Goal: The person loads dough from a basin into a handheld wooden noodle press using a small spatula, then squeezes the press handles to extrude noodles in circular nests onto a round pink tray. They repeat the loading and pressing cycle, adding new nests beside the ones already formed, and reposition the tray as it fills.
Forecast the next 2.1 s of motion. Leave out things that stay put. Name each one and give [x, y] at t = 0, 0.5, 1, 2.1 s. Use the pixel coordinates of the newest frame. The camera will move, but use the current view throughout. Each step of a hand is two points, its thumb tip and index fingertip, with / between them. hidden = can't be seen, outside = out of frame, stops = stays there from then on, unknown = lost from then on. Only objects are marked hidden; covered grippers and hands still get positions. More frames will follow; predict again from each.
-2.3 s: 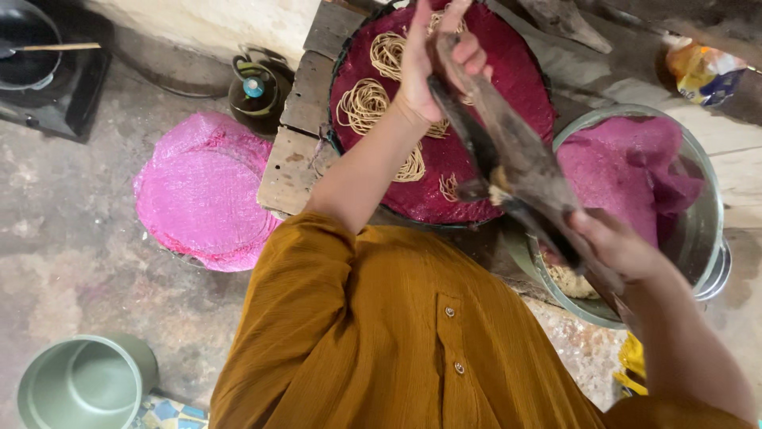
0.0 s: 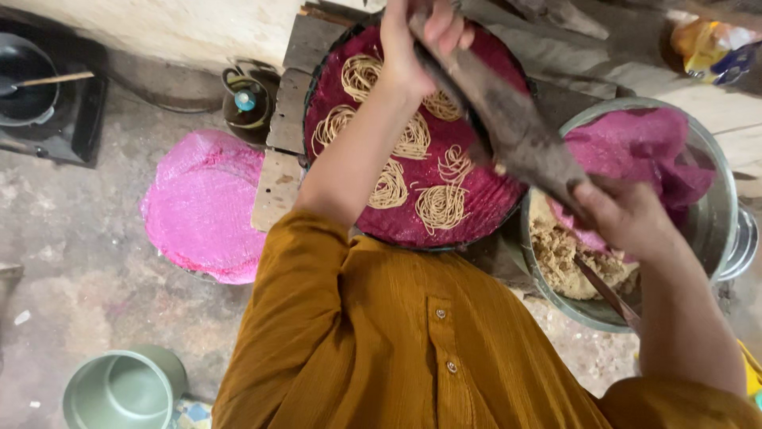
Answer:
wooden noodle press: [514, 131] [501, 116] [504, 147] [622, 211]
left hand: outside/[420, 6] outside outside/[432, 9] [582, 218]/[581, 208]
right hand: [573, 186]/[563, 194] [569, 186]/[564, 183] [554, 206]/[558, 192] [625, 226]/[669, 214]

